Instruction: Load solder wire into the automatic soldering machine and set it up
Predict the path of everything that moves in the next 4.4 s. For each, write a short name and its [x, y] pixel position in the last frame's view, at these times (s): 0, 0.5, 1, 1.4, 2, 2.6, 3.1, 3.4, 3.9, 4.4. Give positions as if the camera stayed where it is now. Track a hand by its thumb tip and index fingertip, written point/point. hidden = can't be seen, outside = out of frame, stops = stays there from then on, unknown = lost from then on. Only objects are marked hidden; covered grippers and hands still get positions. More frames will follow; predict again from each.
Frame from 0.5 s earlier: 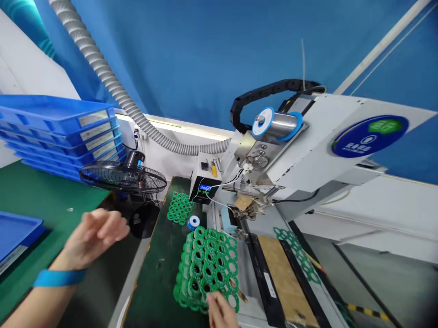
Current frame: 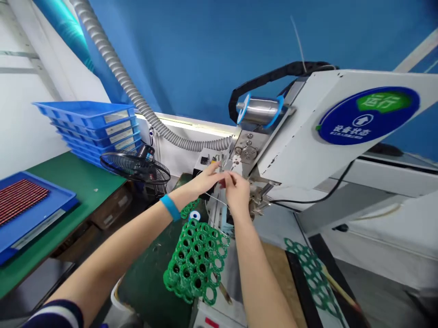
white solder feed tube: [209, 194] [209, 189] [207, 191] [215, 196] [210, 193] [215, 195] [202, 183] [202, 184] [208, 186] [212, 186]
left hand: [226, 172]/[222, 162] [232, 161]/[232, 165] [226, 162]/[226, 168] [229, 176]/[225, 181] [227, 163]/[224, 173] [228, 181]/[221, 188] [217, 206]/[211, 209] [217, 201]/[212, 209] [207, 192]/[207, 189] [206, 197]/[209, 196]
right hand: [224, 171]/[221, 174] [226, 182]/[220, 185] [231, 170]/[229, 168] [231, 170]/[228, 170] [230, 171]/[230, 171] [226, 170]/[229, 174] [228, 173]/[233, 172] [229, 172]/[232, 170] [230, 171]/[230, 171] [229, 171]/[228, 170]

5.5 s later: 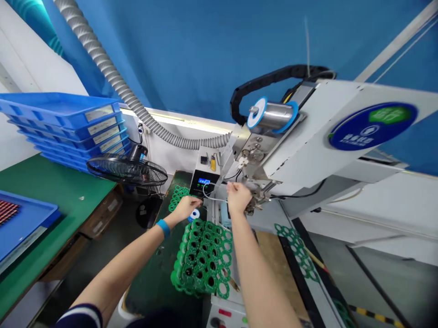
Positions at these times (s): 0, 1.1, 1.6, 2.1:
white solder feed tube: [205, 190] [198, 202] [204, 198] [202, 205]
thin strand of solder wire: hidden hidden [221, 236] [172, 273]
left hand: [201, 202]/[203, 204] [235, 203]/[230, 192] [240, 228]/[245, 239] [142, 286]/[153, 294]
right hand: [228, 182]/[227, 185] [212, 223]/[211, 225] [214, 241]/[209, 239] [190, 247]/[184, 241]

